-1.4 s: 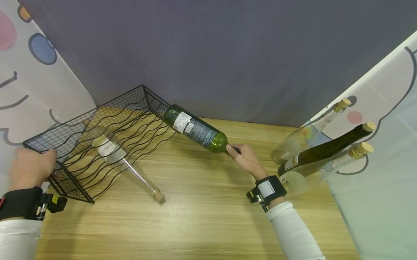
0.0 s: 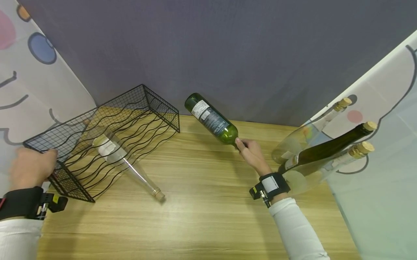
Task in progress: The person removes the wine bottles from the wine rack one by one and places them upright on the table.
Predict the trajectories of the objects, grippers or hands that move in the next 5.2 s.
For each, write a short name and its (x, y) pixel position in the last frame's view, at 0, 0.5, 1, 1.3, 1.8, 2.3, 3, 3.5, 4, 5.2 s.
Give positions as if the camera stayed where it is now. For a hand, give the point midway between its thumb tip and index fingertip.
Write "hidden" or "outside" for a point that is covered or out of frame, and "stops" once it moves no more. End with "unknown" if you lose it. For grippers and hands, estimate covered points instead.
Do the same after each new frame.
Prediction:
green wine bottle with dark label: (216, 123) (218, 128) (219, 134) (220, 135) (219, 136) (217, 135) (219, 135) (221, 137) (224, 131) (227, 131)
right hand: (237, 146) (237, 149) (235, 155) (236, 156) (235, 157) (232, 156) (236, 150) (241, 147) (258, 130) (235, 137)

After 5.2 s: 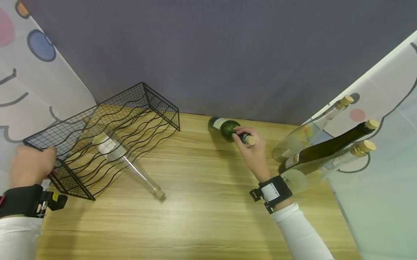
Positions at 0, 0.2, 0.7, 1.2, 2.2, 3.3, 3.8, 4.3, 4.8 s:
green wine bottle with dark label: (227, 129) (226, 133) (226, 133) (222, 135) (224, 136) (227, 146) (228, 150) stops
right hand: (236, 135) (222, 142) (220, 146) (216, 149) (225, 131) (229, 120) (230, 120) (229, 125) (229, 125)

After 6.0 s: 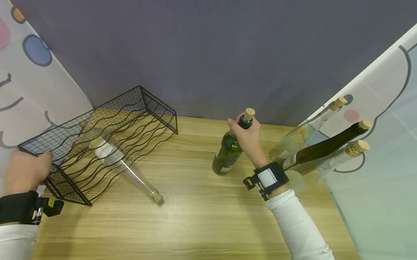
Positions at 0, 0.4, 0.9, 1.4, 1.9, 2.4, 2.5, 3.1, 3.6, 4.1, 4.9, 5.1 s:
green wine bottle with dark label: (230, 148) (235, 146) (243, 142) (246, 141) (253, 137) (265, 134) (266, 134) (273, 132) (277, 132) stops
right hand: (232, 122) (239, 119) (249, 115) (254, 115) (264, 115) (280, 111) (280, 110) (293, 108) (298, 108) (300, 109) (296, 92) (281, 84)

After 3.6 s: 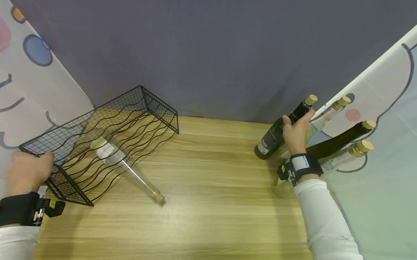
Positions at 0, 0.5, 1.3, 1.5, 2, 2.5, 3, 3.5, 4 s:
right hand: (300, 108) (302, 108) (298, 91) (284, 83) (215, 92) (162, 123) (147, 140) (141, 164) (143, 181)

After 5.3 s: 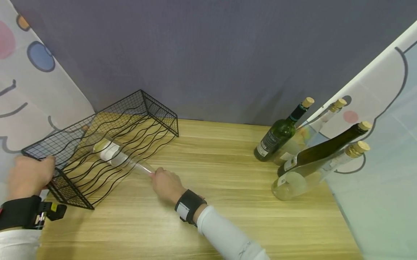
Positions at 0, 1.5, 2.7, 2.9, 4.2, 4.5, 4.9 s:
clear bottle with white and gold label: (122, 157) (145, 147) (148, 148) (148, 148) (158, 152) (161, 153) (164, 154)
left hand: (22, 163) (24, 165) (29, 166) (31, 168) stops
right hand: (150, 181) (172, 169) (175, 170) (176, 170) (188, 169) (190, 166) (193, 168)

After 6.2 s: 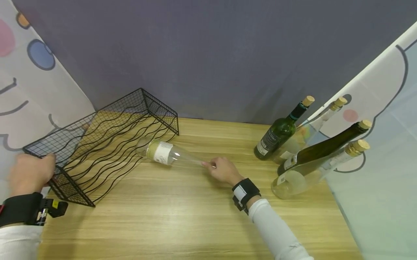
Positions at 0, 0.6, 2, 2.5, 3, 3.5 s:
clear bottle with white and gold label: (173, 155) (180, 157) (204, 145) (209, 134) (214, 126) (218, 124)
right hand: (205, 169) (214, 173) (238, 163) (242, 154) (245, 151) (247, 151)

